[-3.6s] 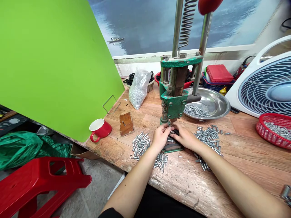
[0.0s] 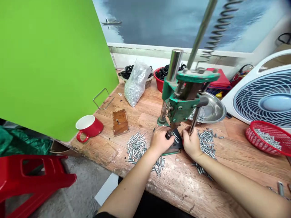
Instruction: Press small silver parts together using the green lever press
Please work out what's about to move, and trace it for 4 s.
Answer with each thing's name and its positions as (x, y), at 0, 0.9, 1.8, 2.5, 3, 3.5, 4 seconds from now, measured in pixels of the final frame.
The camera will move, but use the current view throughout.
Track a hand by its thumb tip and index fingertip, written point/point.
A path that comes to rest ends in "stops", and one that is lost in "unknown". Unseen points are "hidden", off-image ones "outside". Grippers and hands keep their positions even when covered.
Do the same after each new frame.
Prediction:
steel press lever with red knob: (194, 121) (226, 42) stops
left hand: (173, 136)/(172, 131) (168, 139)/(171, 131) (169, 142)/(172, 132) (170, 139)/(172, 133) (158, 132)/(159, 129) (168, 147)/(170, 145) (167, 147)/(167, 144)
right hand: (183, 129)/(183, 130) (234, 97)/(225, 92) (175, 130)/(174, 134) (186, 149)/(183, 141) (187, 145)/(187, 143) (173, 136)/(169, 133) (172, 138)/(168, 132)

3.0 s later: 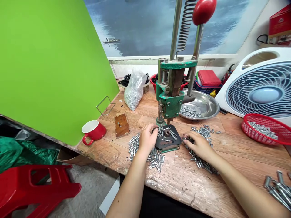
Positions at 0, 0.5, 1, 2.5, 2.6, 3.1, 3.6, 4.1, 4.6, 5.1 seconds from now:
small silver pin and sleeve: hidden hidden hidden hidden hidden hidden (183, 130) (168, 127) stops
left hand: (156, 129)/(157, 127) (166, 142)/(168, 140) (165, 142)/(165, 140) (178, 164)/(181, 162) (175, 160)/(177, 160) (167, 132)/(168, 131) stops
right hand: (185, 140)/(184, 139) (170, 132)/(167, 130) (170, 134)/(165, 129) (182, 161)/(180, 166) (191, 156)/(188, 157) (192, 149)/(192, 147) (183, 133)/(181, 126) (170, 128)/(169, 129) (170, 129)/(168, 130) (170, 130)/(167, 128)

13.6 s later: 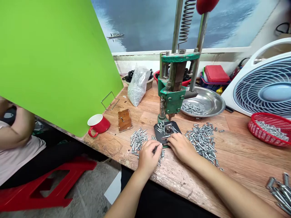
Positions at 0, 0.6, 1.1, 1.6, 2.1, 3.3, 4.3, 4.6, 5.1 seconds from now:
left hand: (160, 146)/(162, 146) (166, 145)/(168, 145) (166, 145)/(167, 144) (169, 127)/(170, 126) stops
right hand: (169, 144)/(167, 142) (182, 139)/(179, 136) (189, 139)/(186, 138) (187, 133)/(187, 133) (176, 125)/(173, 121) (171, 124)/(168, 122) (172, 125)/(170, 122) (200, 105)/(199, 101) (172, 124)/(169, 123)

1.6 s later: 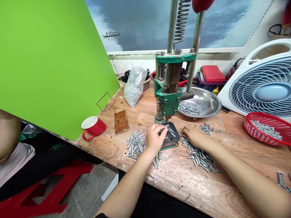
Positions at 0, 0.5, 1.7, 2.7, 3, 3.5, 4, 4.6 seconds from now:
right hand: (184, 134)/(184, 135) (173, 127)/(170, 123) (169, 126)/(166, 124) (169, 128)/(167, 124) (197, 107)/(196, 103) (169, 126)/(167, 125) stops

